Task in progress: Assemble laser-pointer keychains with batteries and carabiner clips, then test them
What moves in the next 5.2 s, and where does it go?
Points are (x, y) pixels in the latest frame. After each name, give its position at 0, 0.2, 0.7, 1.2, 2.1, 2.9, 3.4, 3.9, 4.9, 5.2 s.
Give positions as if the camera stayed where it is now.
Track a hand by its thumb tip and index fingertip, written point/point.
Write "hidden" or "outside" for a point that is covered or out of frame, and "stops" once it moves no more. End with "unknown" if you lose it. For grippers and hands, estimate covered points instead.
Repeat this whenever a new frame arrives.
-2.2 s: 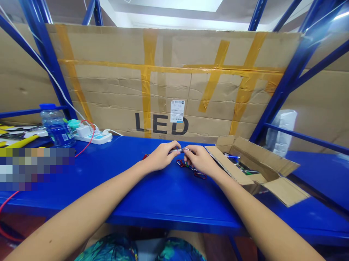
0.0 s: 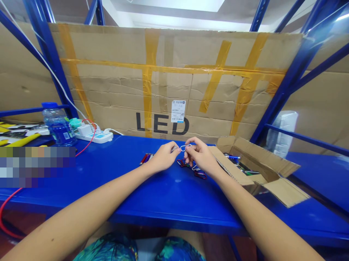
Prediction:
silver laser pointer: (178, 149) (177, 148) (176, 147) (177, 150) (169, 140) (169, 142) (163, 141) (164, 145) (170, 146) (170, 147)
silver carabiner clip: (185, 147) (185, 148) (184, 147) (183, 153) (177, 177) stops
small silver end cap: hidden hidden hidden hidden (174, 141) (174, 143) (183, 132) hidden hidden hidden
left hand: (181, 148)/(179, 153) (180, 147)/(180, 152) (180, 146)/(180, 151) (181, 149)/(182, 152) (176, 141)/(175, 140) (176, 143)/(174, 142) (168, 135)/(168, 137) (169, 138)/(170, 138) (174, 141)/(175, 141) (175, 141)/(176, 142)
right hand: (184, 147)/(185, 146) (184, 147)/(184, 146) (184, 147)/(187, 146) (184, 150)/(184, 152) (177, 169)/(182, 171) (175, 143)/(175, 146) (183, 134)/(184, 135) (190, 142)/(190, 139) (241, 167)/(237, 168) (234, 169)/(228, 167)

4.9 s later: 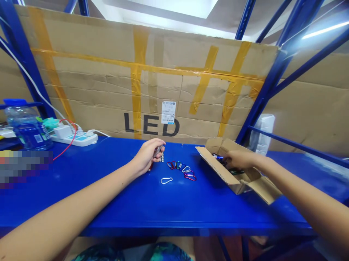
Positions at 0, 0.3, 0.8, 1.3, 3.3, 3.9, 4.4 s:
right hand: (228, 167)/(225, 168) (221, 169)/(216, 167) (223, 162)/(220, 161) (229, 157)/(220, 157) (222, 151)/(218, 153) (185, 145)/(184, 145) unknown

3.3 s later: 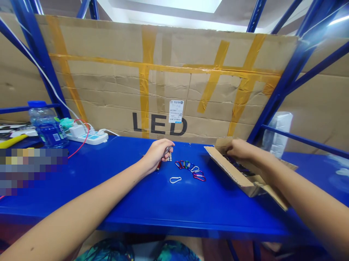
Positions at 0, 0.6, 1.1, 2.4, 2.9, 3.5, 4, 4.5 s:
silver laser pointer: (166, 150) (169, 150) (170, 152) (173, 148) (174, 151) (176, 152) stops
small metal end cap with ring: hidden hidden hidden (178, 147) (180, 152) stops
left hand: (173, 144)/(174, 145) (173, 145)/(175, 146) (174, 147)/(176, 148) (178, 150)/(177, 146) (178, 152)/(178, 153) (177, 152)/(179, 153) (178, 156)/(179, 158) (178, 152)/(181, 154)
right hand: (233, 151)/(229, 153) (195, 145)/(194, 144) unknown

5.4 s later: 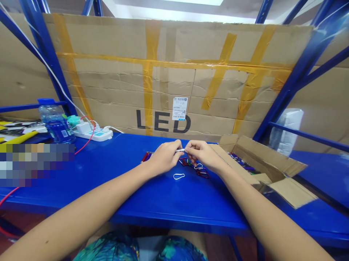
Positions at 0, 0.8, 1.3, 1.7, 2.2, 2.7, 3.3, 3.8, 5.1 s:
small metal end cap with ring: (184, 150) (186, 149) (188, 150) (186, 149) (185, 147) (187, 147) (187, 147) (187, 147) (237, 146)
left hand: (181, 152)/(181, 153) (181, 151)/(181, 152) (184, 151)/(182, 153) (182, 148)/(184, 152) (181, 147)/(181, 150) (183, 149)/(184, 148) (183, 150)/(184, 151) (183, 150)/(183, 150) (180, 141)/(181, 145)
right hand: (184, 149)/(188, 153) (185, 148)/(189, 152) (185, 149)/(193, 152) (185, 146)/(191, 151) (184, 147)/(190, 151) (185, 147)/(190, 150) (186, 147)/(190, 150) (187, 146)/(190, 149) (235, 149)/(242, 151)

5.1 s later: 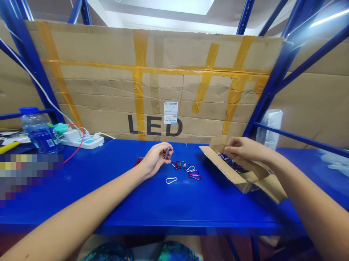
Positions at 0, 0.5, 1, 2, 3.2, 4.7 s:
silver laser pointer: (167, 153) (165, 154) (164, 149) hidden hidden (158, 146)
open cardboard box of laser pointers: (239, 167) (238, 159) (208, 149) (201, 150) (202, 150) (235, 164)
left hand: (171, 146)/(171, 149) (170, 147)/(171, 151) (175, 148)/(173, 151) (177, 150)/(178, 149) (178, 148)/(179, 147) (172, 146)/(171, 149)
right hand: (223, 150)/(230, 152) (231, 168)/(224, 162) (207, 165)/(200, 160) (198, 167)/(194, 165) (200, 166)/(195, 164) (170, 149)/(173, 148)

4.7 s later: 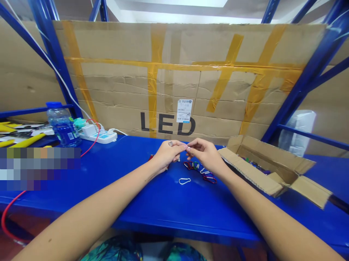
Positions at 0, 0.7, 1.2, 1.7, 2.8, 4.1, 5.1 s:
silver laser pointer: (173, 144) (179, 150) (186, 153) (186, 154) (189, 154) (190, 157) (192, 158)
small metal end cap with ring: (187, 146) (195, 149) (190, 153) (191, 153) (193, 155) (194, 157) (195, 158)
left hand: (188, 145)/(186, 148) (192, 156)/(186, 152) (187, 156)/(187, 158) (188, 156)/(191, 158) (187, 153)/(189, 156) (188, 159)/(187, 160) (190, 160)/(189, 161)
right hand: (186, 148)/(189, 148) (194, 150)/(196, 147) (194, 152)/(190, 153) (192, 155)/(191, 153) (192, 156)/(194, 158) (191, 159)/(196, 160) (191, 158)/(196, 160)

